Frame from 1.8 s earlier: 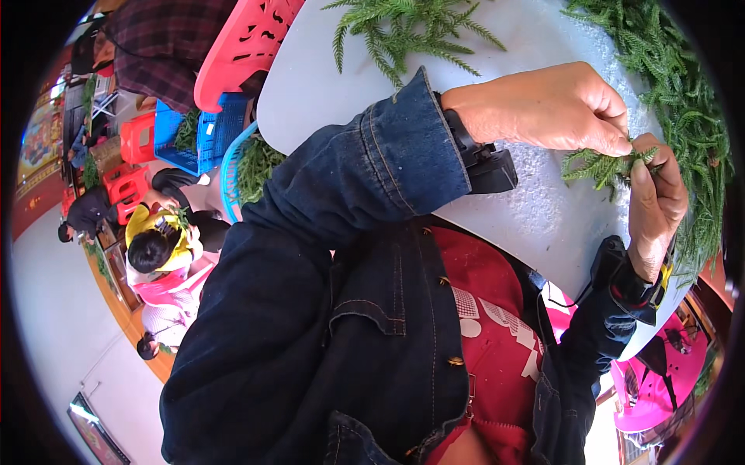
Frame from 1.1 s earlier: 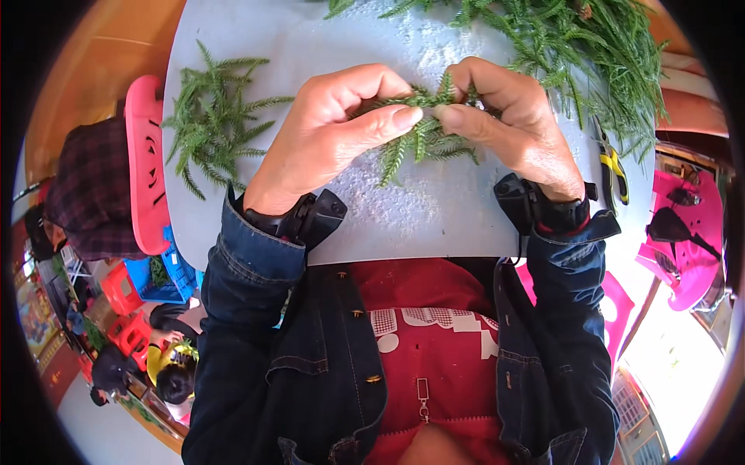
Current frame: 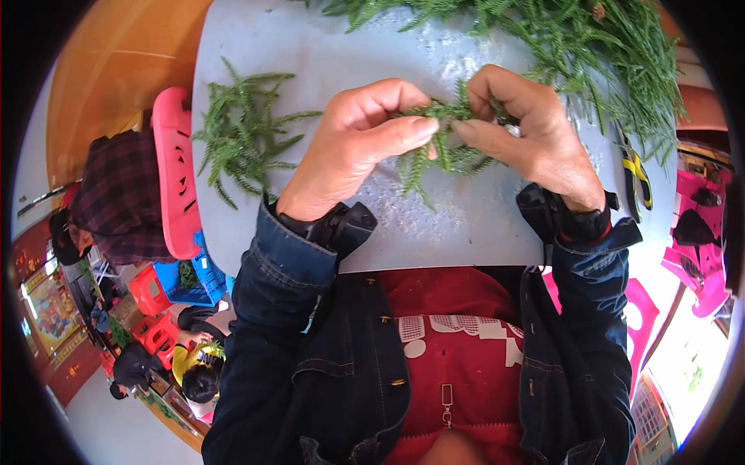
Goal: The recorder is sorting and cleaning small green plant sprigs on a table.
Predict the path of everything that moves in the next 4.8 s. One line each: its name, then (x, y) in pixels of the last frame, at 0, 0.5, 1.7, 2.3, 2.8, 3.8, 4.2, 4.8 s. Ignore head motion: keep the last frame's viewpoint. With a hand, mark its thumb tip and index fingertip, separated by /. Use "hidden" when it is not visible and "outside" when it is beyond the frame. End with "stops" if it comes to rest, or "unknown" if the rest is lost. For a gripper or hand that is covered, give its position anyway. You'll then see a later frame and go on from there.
green plant sprig: (446, 130) (442, 131) (435, 113) (439, 110) (450, 132) (446, 122) (449, 125) (451, 131)
left hand: (432, 124)/(437, 124) (422, 118)/(429, 123) (359, 69)/(409, 120) (385, 84)/(422, 103) (429, 127)/(430, 122) (435, 112)/(443, 119) (424, 109)/(431, 111) (429, 116)/(434, 112)
right hand: (465, 126)/(486, 119) (463, 128)/(482, 120) (468, 125)/(466, 103) (479, 100)/(467, 93) (468, 126)/(485, 130) (475, 110)/(487, 110) (478, 112)/(472, 110) (476, 123)/(486, 121)

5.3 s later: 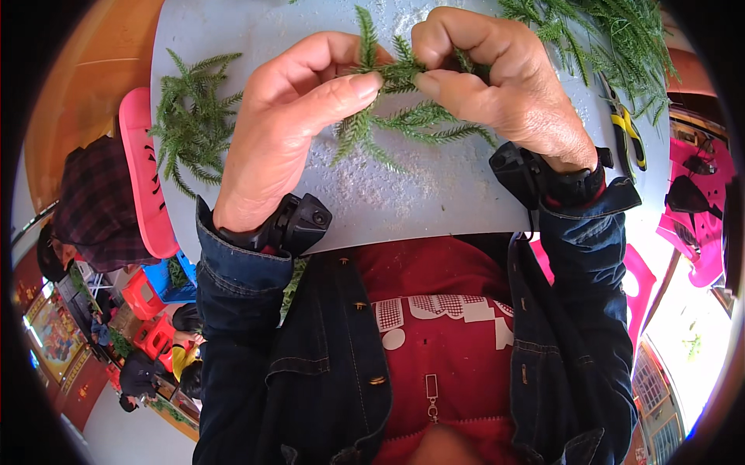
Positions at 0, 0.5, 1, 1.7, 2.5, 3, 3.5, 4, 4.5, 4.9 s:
green plant sprig: (393, 91) (397, 106) (399, 101) (402, 90) (393, 94) (380, 114) (388, 121) (371, 122) (389, 109) (384, 116)
left hand: (370, 76)/(380, 56) (392, 98)/(380, 98) (381, 102)/(373, 84) (386, 89)/(379, 73) (378, 99)/(379, 94) (326, 78)/(372, 85) (358, 125)/(387, 126) (360, 108)/(368, 135) (370, 105)/(368, 127) (363, 110)/(368, 121)
right hand: (423, 77)/(436, 73) (413, 97)/(430, 93) (414, 96)/(426, 91) (422, 96)/(439, 87) (429, 101)/(436, 87) (438, 110)/(432, 96) (447, 118)/(441, 107) (426, 110)/(420, 100) (427, 118)/(419, 96) (413, 106)/(414, 92)

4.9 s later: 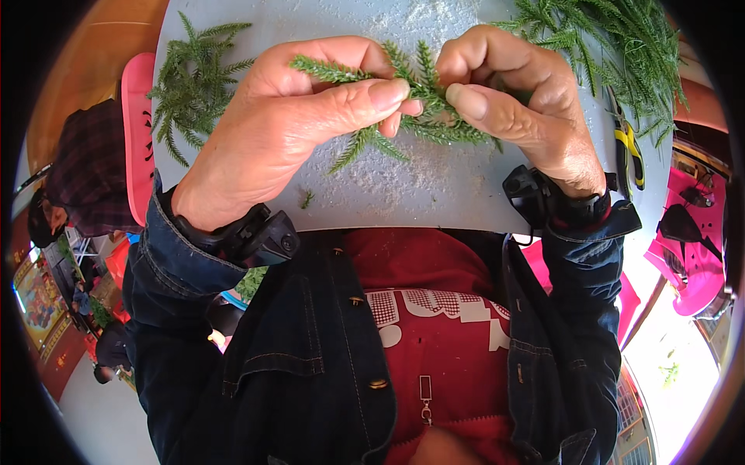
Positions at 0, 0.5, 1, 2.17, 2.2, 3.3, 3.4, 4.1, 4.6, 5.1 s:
green plant sprig: (419, 99) (428, 124) (500, 123) (483, 127) (483, 124) (448, 122) (450, 112) (456, 30) (430, 49) (407, 60)
left hand: (403, 88)/(400, 101) (396, 88)/(415, 108) (477, 73)/(481, 111) (476, 120)/(466, 130) (481, 122)/(469, 132) (439, 149)/(415, 128) (440, 130)/(418, 108) (440, 33)/(442, 29) (421, 48)/(412, 44) (400, 54)/(393, 60)
right hand: (450, 94)/(449, 82) (459, 124)/(475, 119) (538, 137)/(545, 125) (502, 142)/(508, 140) (508, 143)/(520, 141) (477, 162)/(501, 143) (479, 148)/(509, 135) (481, 44)/(517, 64) (453, 34)/(476, 53) (432, 53)/(453, 72)

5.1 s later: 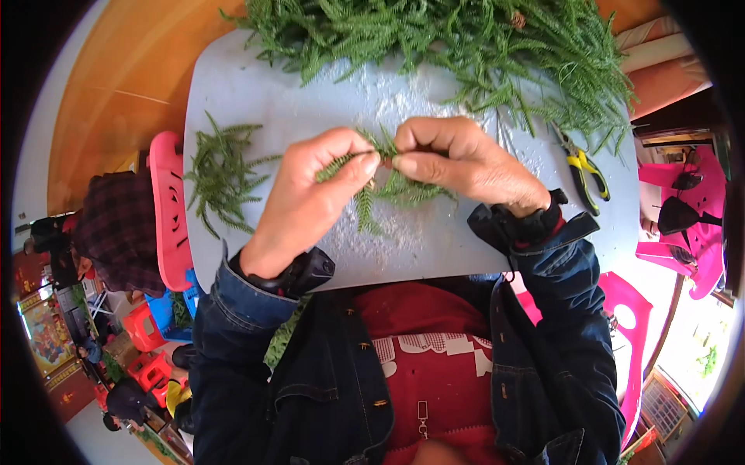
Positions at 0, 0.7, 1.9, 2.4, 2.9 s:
green plant sprig: (384, 169) (366, 151) (369, 157) (206, 167) (220, 158)
left hand: (379, 165)/(375, 169) (350, 145)/(358, 148) (299, 129)/(341, 146) (160, 156)/(173, 141) (182, 160)/(186, 149)
right hand: (400, 160)/(419, 171) (391, 148)/(382, 129) (395, 146)/(384, 131) (423, 108)/(398, 98) (499, 180)/(501, 154)

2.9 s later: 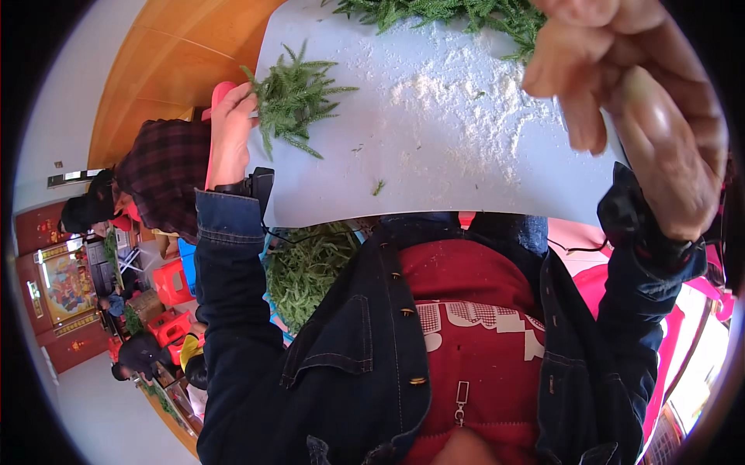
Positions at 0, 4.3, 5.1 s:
left hand: (254, 94)/(258, 88) (445, 19)/(448, 7) (458, 44)/(451, 41)

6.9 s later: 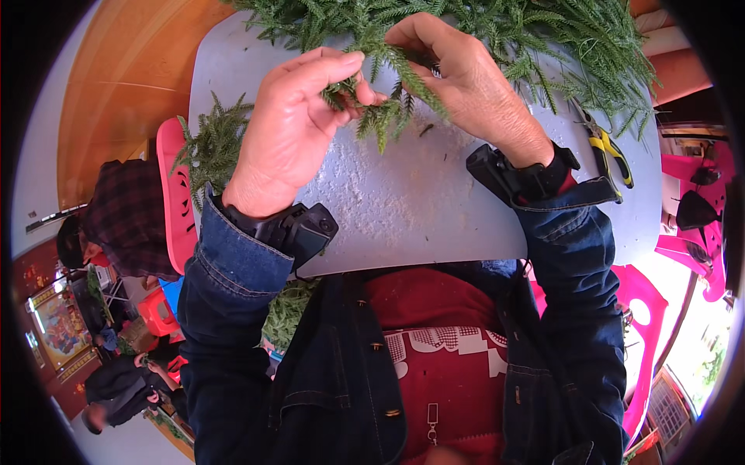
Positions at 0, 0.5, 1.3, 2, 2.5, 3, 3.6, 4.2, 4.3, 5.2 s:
green plant sprig: (382, 76) (357, 73) (364, 78) (382, 120) (378, 120) (378, 127) (376, 137) (365, 149) (359, 155) (377, 151)
left hand: (344, 58)/(359, 71) (297, 60)/(315, 60) (311, 62)/(332, 79) (356, 112)/(356, 113) (354, 110)/(356, 114) (349, 107)/(348, 117) (343, 131)/(337, 128) (340, 156)/(348, 155) (335, 163)/(346, 165) (360, 180)/(366, 186)
right hand: (414, 67)/(394, 38) (428, 31)/(427, 19) (404, 86)/(389, 64) (407, 76)/(403, 76) (393, 86)/(402, 83) (394, 94)/(404, 95) (394, 108)/(396, 107) (384, 133)/(384, 115) (382, 138)/(383, 121) (379, 124)/(382, 117)

